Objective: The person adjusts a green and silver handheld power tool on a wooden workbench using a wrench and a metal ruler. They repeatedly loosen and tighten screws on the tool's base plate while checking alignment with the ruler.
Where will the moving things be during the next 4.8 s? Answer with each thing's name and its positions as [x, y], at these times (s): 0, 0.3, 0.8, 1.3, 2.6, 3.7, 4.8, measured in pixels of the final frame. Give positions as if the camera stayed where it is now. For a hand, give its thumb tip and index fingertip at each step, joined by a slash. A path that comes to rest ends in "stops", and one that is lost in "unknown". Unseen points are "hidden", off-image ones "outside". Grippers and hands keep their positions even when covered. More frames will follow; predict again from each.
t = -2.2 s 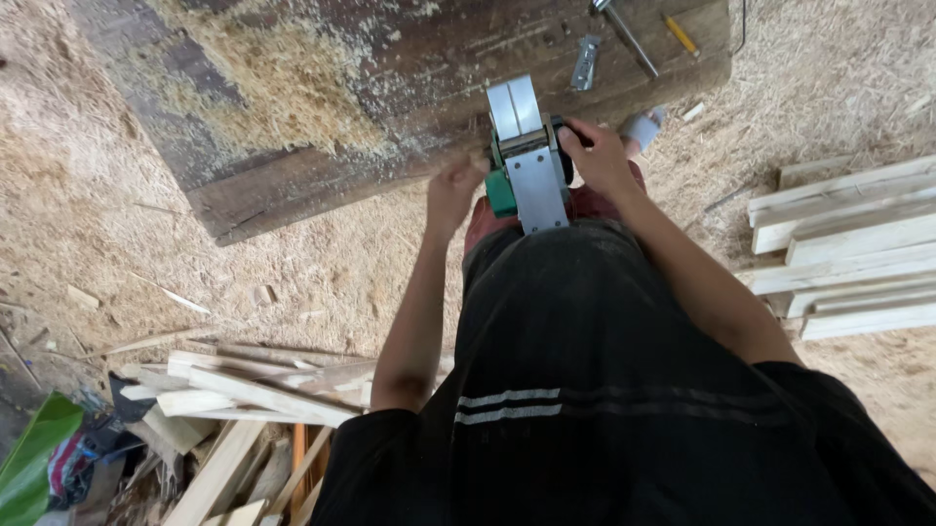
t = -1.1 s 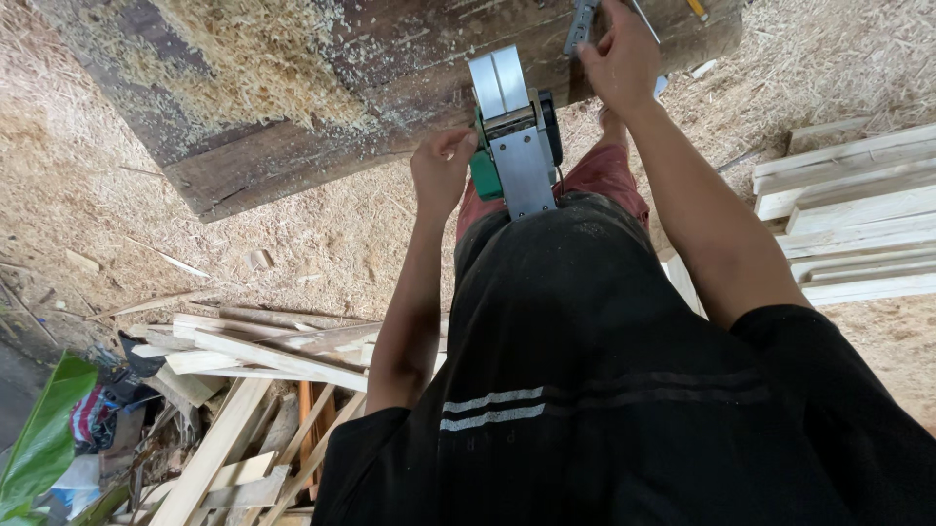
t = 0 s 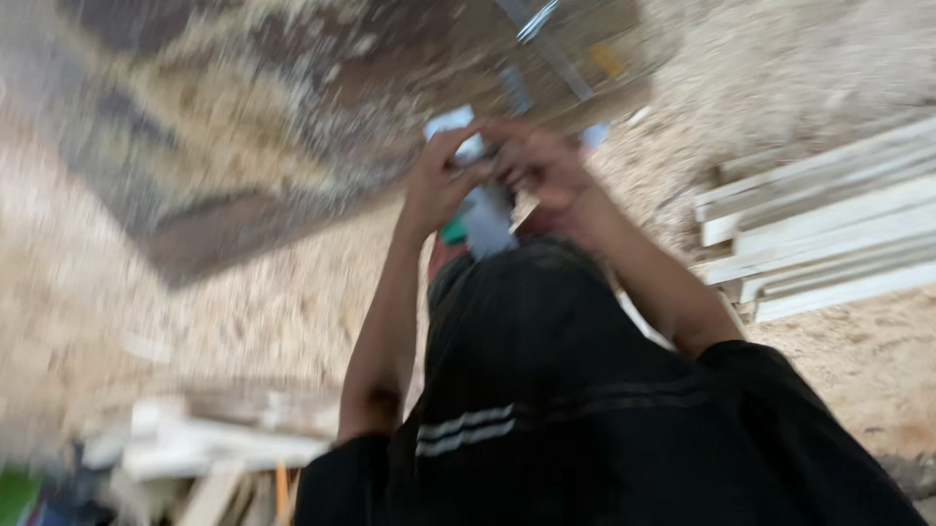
blade clamp plate with three bolts: [480, 158] [492, 165] [467, 146] [478, 132] [463, 162] [468, 178] [467, 175]
left hand: [489, 173]/[481, 133] [472, 168]/[471, 155] [445, 162]/[440, 160] [431, 168]/[426, 162] [441, 178]/[438, 174] [448, 191]/[444, 183] [446, 182]/[442, 177]
right hand: [514, 160]/[484, 130] [503, 141]/[477, 149] [496, 154]/[493, 143] [505, 131]/[501, 131] [485, 157]/[483, 151] [492, 173]/[491, 164] [485, 165]/[489, 161]

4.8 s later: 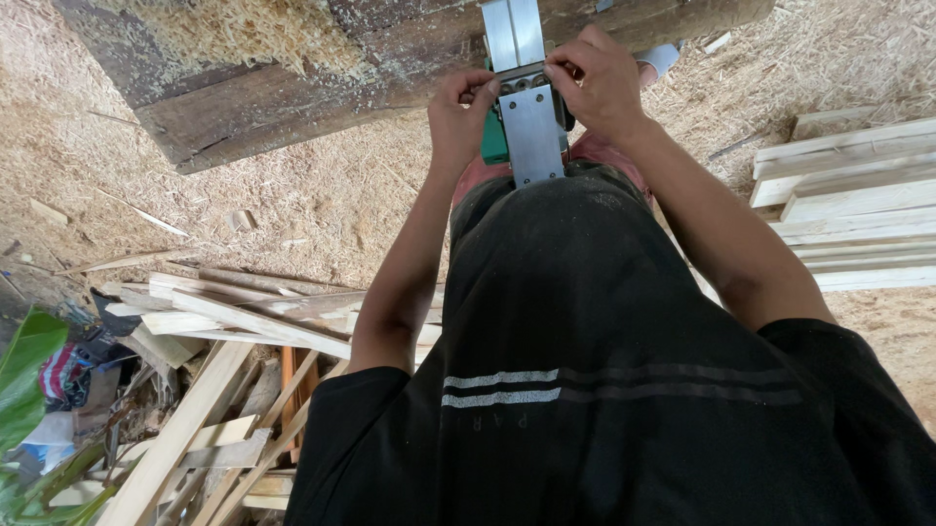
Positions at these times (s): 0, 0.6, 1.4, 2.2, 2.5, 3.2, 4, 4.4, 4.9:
left hand: [495, 84]/[490, 78] [492, 82]/[491, 77] [494, 83]/[490, 79] [493, 86]/[491, 80] [493, 87]/[492, 81] [493, 84]/[491, 80] [495, 75]/[484, 71] [510, 77]/[482, 58] [513, 73]/[484, 53]
right hand: [547, 68]/[553, 64] [547, 67]/[553, 64] [547, 68]/[552, 63] [549, 70]/[553, 67] [549, 70]/[553, 66] [548, 69]/[552, 64] [543, 75]/[533, 78] [543, 75]/[529, 67] [533, 77]/[543, 66]

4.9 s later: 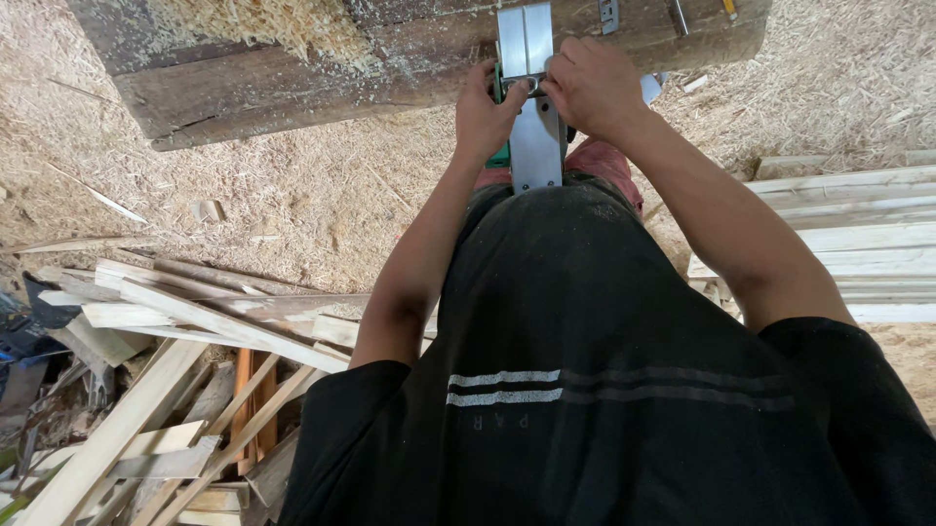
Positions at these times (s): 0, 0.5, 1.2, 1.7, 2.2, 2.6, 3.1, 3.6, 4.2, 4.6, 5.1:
left hand: [525, 84]/[497, 62] [529, 84]/[497, 61] [529, 86]/[495, 59] [532, 86]/[496, 55] [521, 94]/[510, 88] [521, 97]/[516, 88] [516, 95]/[516, 90] [519, 93]/[509, 91] [513, 87]/[510, 84] [513, 102]/[506, 89] [506, 92]/[506, 88]

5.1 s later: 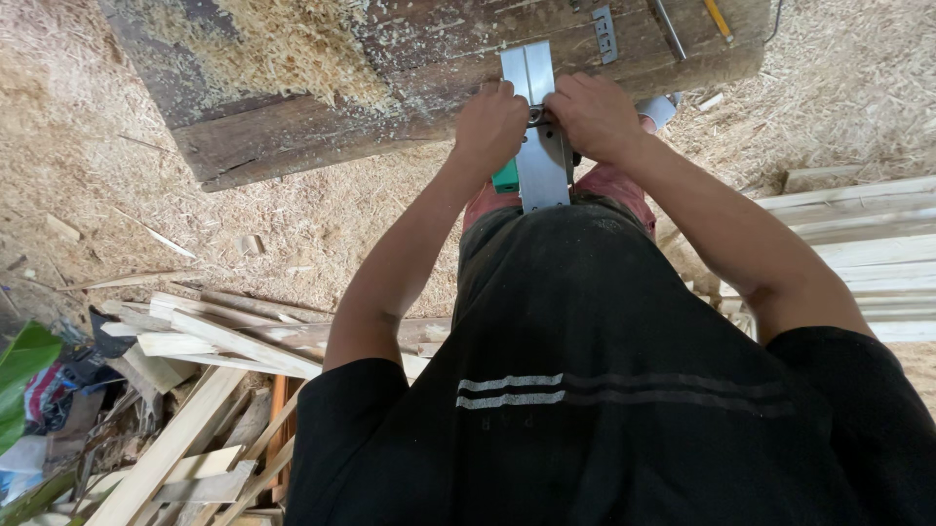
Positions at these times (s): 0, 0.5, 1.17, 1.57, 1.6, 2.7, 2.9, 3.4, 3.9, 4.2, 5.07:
green and silver electric planer: [535, 126] [534, 122] [535, 122] [535, 118] [535, 116] [534, 113] [534, 113] [534, 113] [532, 115] [533, 112] [524, 158]
blade clamp plate with three bolts: [535, 115] [538, 112] [535, 111] [538, 104] [539, 102] [541, 98] [540, 99] [538, 96] [538, 101] [539, 98] [558, 130]
left hand: [511, 123]/[510, 119] [519, 129]/[517, 121] [519, 128]/[514, 114] [519, 116]/[515, 102] [519, 115]/[517, 100] [519, 112]/[515, 101] [520, 115]/[512, 100] [514, 102]/[506, 99] [516, 113]/[509, 99] [513, 97]/[514, 95] [522, 61]/[513, 58]
right hand: [553, 115]/[553, 110] [550, 114]/[558, 108] [550, 109]/[558, 103] [551, 101]/[561, 94] [550, 100]/[560, 95] [550, 100]/[559, 89] [550, 98]/[558, 92] [550, 99]/[558, 91] [552, 97]/[558, 92] [550, 94]/[556, 89] [550, 134]/[557, 117]

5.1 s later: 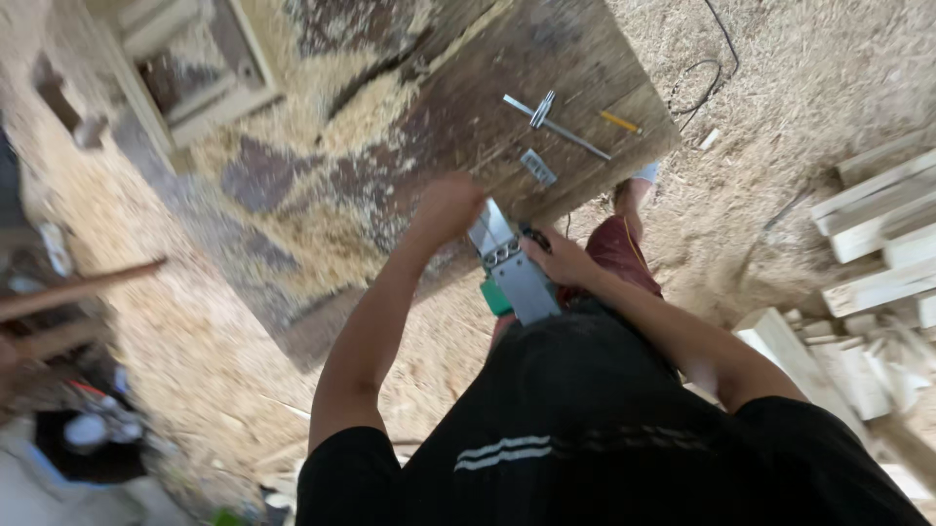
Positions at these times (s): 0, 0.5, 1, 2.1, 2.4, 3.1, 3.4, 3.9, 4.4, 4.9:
green and silver electric planer: [510, 266] [518, 283] [520, 252] [546, 229] [507, 211] [487, 214] [478, 217] [475, 216] [473, 215] [486, 202]
metal try square ruler with dark handle: hidden outside hidden [308, 296] [362, 270] [367, 220] [361, 225] stops
left hand: [479, 200]/[473, 199] outside [453, 22]/[436, 14] [311, 312]/[305, 310] [386, 320]/[380, 312] [394, 257]/[391, 261] [456, 215]/[423, 207] [465, 205]/[447, 191] [459, 197]/[422, 189] [467, 185]/[410, 182]
right hand: [523, 242]/[529, 224] [533, 268]/[532, 252] [537, 227]/[534, 220] [543, 211]/[548, 193] [495, 207]/[519, 167] [479, 216]/[501, 170] [482, 221]/[485, 178] [481, 227]/[479, 186] [489, 225]/[494, 180] [616, 235]/[624, 219]

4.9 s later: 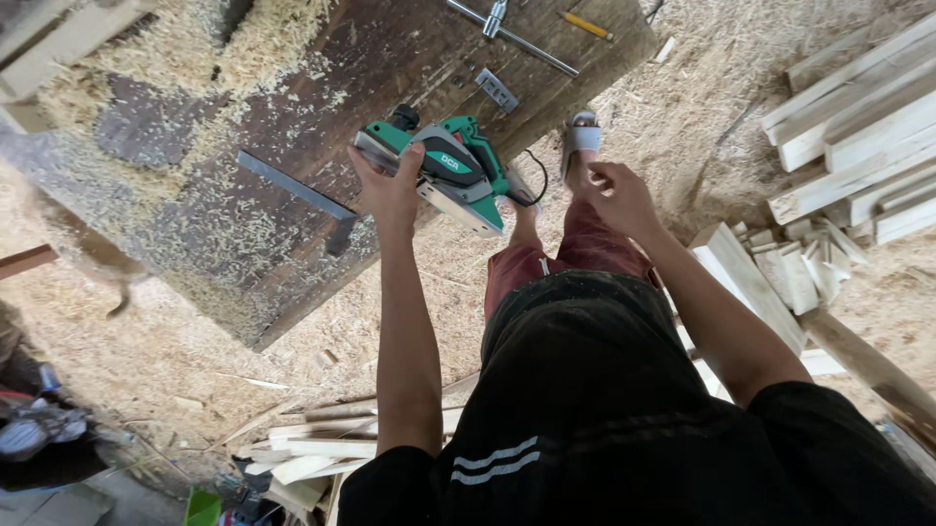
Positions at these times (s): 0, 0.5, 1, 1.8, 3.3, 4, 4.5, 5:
green and silver electric planer: [439, 165] [421, 169] [392, 205] [412, 148] [430, 161] [430, 185] [399, 188] [407, 169]
left hand: [416, 148]/[346, 148] [383, 153]/[352, 135] [329, 187]/[328, 190] [363, 198]/[357, 192] [366, 240]/[333, 232] [440, 213]/[378, 205] [443, 248]/[386, 235] [434, 246]/[385, 241]
right hand: [582, 187]/[588, 167] [616, 202]/[622, 197] [653, 211]/[653, 210] [543, 176]/[545, 160] [432, 136]/[432, 121] unknown

